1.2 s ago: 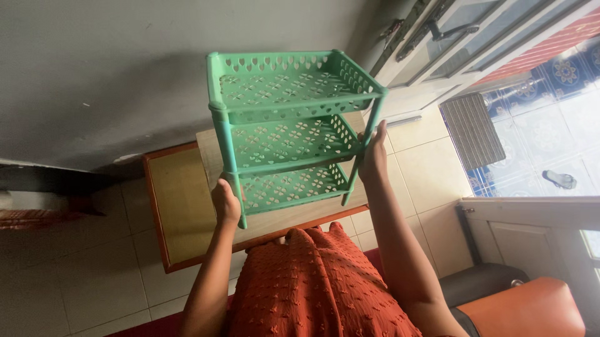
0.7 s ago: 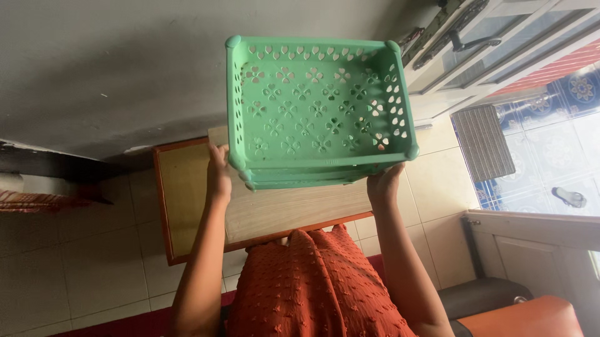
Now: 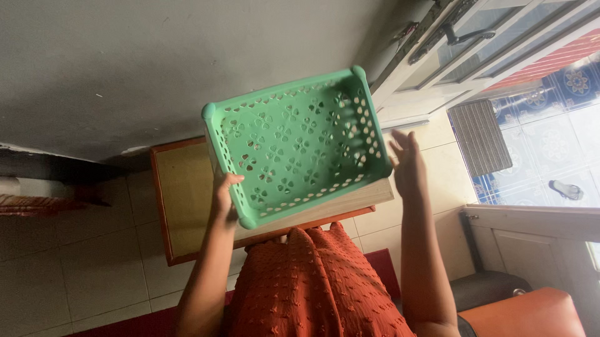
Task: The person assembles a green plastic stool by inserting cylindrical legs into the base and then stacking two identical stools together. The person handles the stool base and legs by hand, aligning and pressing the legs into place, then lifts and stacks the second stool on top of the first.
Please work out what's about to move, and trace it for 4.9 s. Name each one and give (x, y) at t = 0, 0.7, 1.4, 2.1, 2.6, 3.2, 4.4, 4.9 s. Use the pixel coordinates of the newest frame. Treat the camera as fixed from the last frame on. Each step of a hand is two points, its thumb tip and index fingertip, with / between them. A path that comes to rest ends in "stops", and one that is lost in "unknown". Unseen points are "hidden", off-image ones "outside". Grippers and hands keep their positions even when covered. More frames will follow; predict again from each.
green three-tier plastic rack: (296, 148) (333, 132) (324, 156) (310, 145) (301, 128) (305, 130) (306, 147) (303, 133)
left hand: (244, 177)/(234, 158) (273, 222)/(290, 199) (225, 94)/(239, 116) (193, 146)/(223, 146) (189, 172)/(220, 167) (201, 172)/(225, 168) (216, 129)/(228, 129) (222, 179)/(236, 181)
right hand: (416, 138)/(396, 133) (381, 158)/(376, 139) (380, 135)/(363, 128) (426, 153)/(399, 136) (404, 196)/(372, 171) (405, 167)/(378, 172) (417, 121)/(388, 125) (424, 155)/(374, 149)

